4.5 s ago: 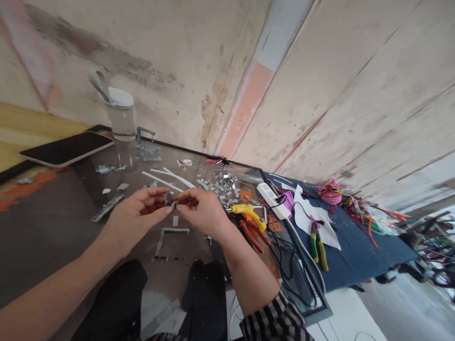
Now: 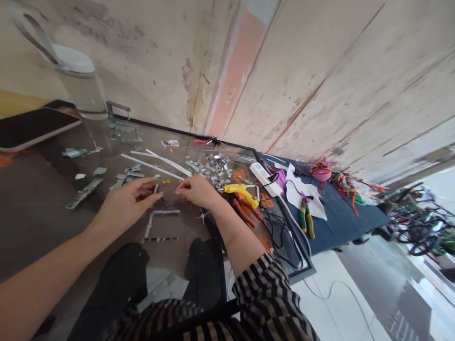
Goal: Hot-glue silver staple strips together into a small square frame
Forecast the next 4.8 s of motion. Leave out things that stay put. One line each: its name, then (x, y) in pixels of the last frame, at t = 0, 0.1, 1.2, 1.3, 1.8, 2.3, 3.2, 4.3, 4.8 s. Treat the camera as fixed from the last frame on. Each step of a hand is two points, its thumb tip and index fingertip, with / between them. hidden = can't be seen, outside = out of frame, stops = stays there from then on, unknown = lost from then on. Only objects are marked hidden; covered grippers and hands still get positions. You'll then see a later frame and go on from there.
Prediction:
small silver staple piece: (156, 189) (158, 188) (159, 192) (159, 193) (158, 192) (159, 190) (150, 185) (176, 211) (178, 214)
short flat staple strip: (165, 202) (165, 202) hidden hidden hidden hidden (184, 226) hidden hidden
left hand: (161, 193)/(157, 180) (160, 193)/(158, 182) (157, 197)/(162, 185) (158, 198)/(163, 184) (160, 198)/(164, 186) (154, 190)/(156, 187) (153, 190)/(153, 184) (178, 219)/(178, 202) (176, 221)/(178, 211)
right hand: (176, 193)/(177, 196) (179, 193)/(174, 194) (168, 202)/(170, 193) (170, 200)/(169, 192) (166, 191)/(163, 191) (162, 188)/(170, 189) (188, 226)/(189, 227) (175, 219)/(180, 210) (181, 219)/(182, 215)

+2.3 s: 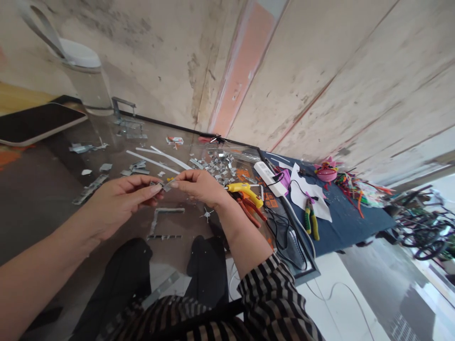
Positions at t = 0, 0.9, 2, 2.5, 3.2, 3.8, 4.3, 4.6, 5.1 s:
small silver staple piece: (164, 188) (155, 182) (181, 209) (183, 212) (182, 246) (171, 261) hidden hidden hidden
short flat staple strip: hidden (189, 224) hidden hidden (195, 236) stops
left hand: (160, 188)/(161, 185) (158, 187)/(158, 182) (183, 217)/(182, 200) (181, 219)/(183, 209) (178, 252)/(182, 245) (168, 265)/(173, 263) (176, 277)/(176, 279) (186, 264)/(181, 277) (198, 179)/(196, 173)
right hand: (167, 185)/(175, 187) (193, 224)/(193, 226) (180, 218)/(185, 208) (187, 218)/(187, 213) (207, 199)/(204, 199) (203, 200)/(202, 199) (201, 202)/(201, 200) (204, 200)/(205, 199) (212, 192)/(212, 189)

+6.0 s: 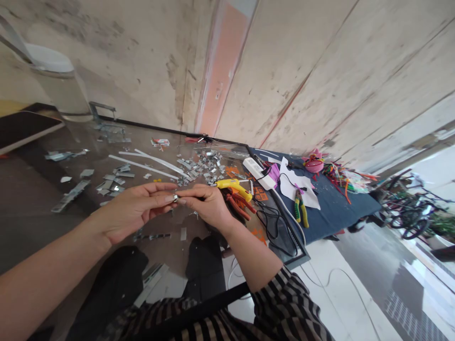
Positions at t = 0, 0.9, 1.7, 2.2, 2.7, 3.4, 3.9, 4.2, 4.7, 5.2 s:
long silver staple strip: (176, 198) (174, 210) (176, 206) (170, 197) (157, 191) hidden hidden hidden hidden hidden
left hand: (174, 197)/(174, 187) (172, 208)/(176, 198) (175, 207)/(180, 190) (168, 200)/(171, 193) (159, 187)/(158, 185) (172, 187)/(172, 180) (182, 218)/(184, 214) (177, 224)/(181, 219) (168, 224)/(173, 225) (173, 229)/(165, 240)
right hand: (179, 200)/(174, 197) (187, 186)/(185, 187) (172, 204)/(176, 205) (206, 182)/(208, 171) unknown

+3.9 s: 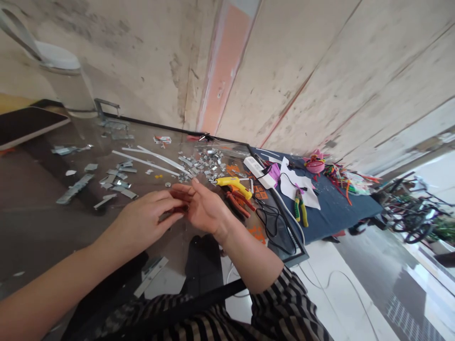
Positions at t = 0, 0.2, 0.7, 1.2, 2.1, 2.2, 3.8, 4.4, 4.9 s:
left hand: (182, 212)/(184, 209) (177, 218)/(181, 214) (168, 217)/(173, 219) (172, 222)/(165, 233) (139, 225)/(142, 201) (142, 229)/(148, 199) (145, 230)/(153, 198) (146, 231)/(153, 198) (142, 231)/(152, 198)
right hand: (192, 180)/(177, 188) (184, 184)/(169, 192) (168, 200)/(160, 200) (169, 230)/(177, 224) (179, 246)/(181, 250) (179, 246)/(182, 248) (165, 238)/(165, 201) unknown

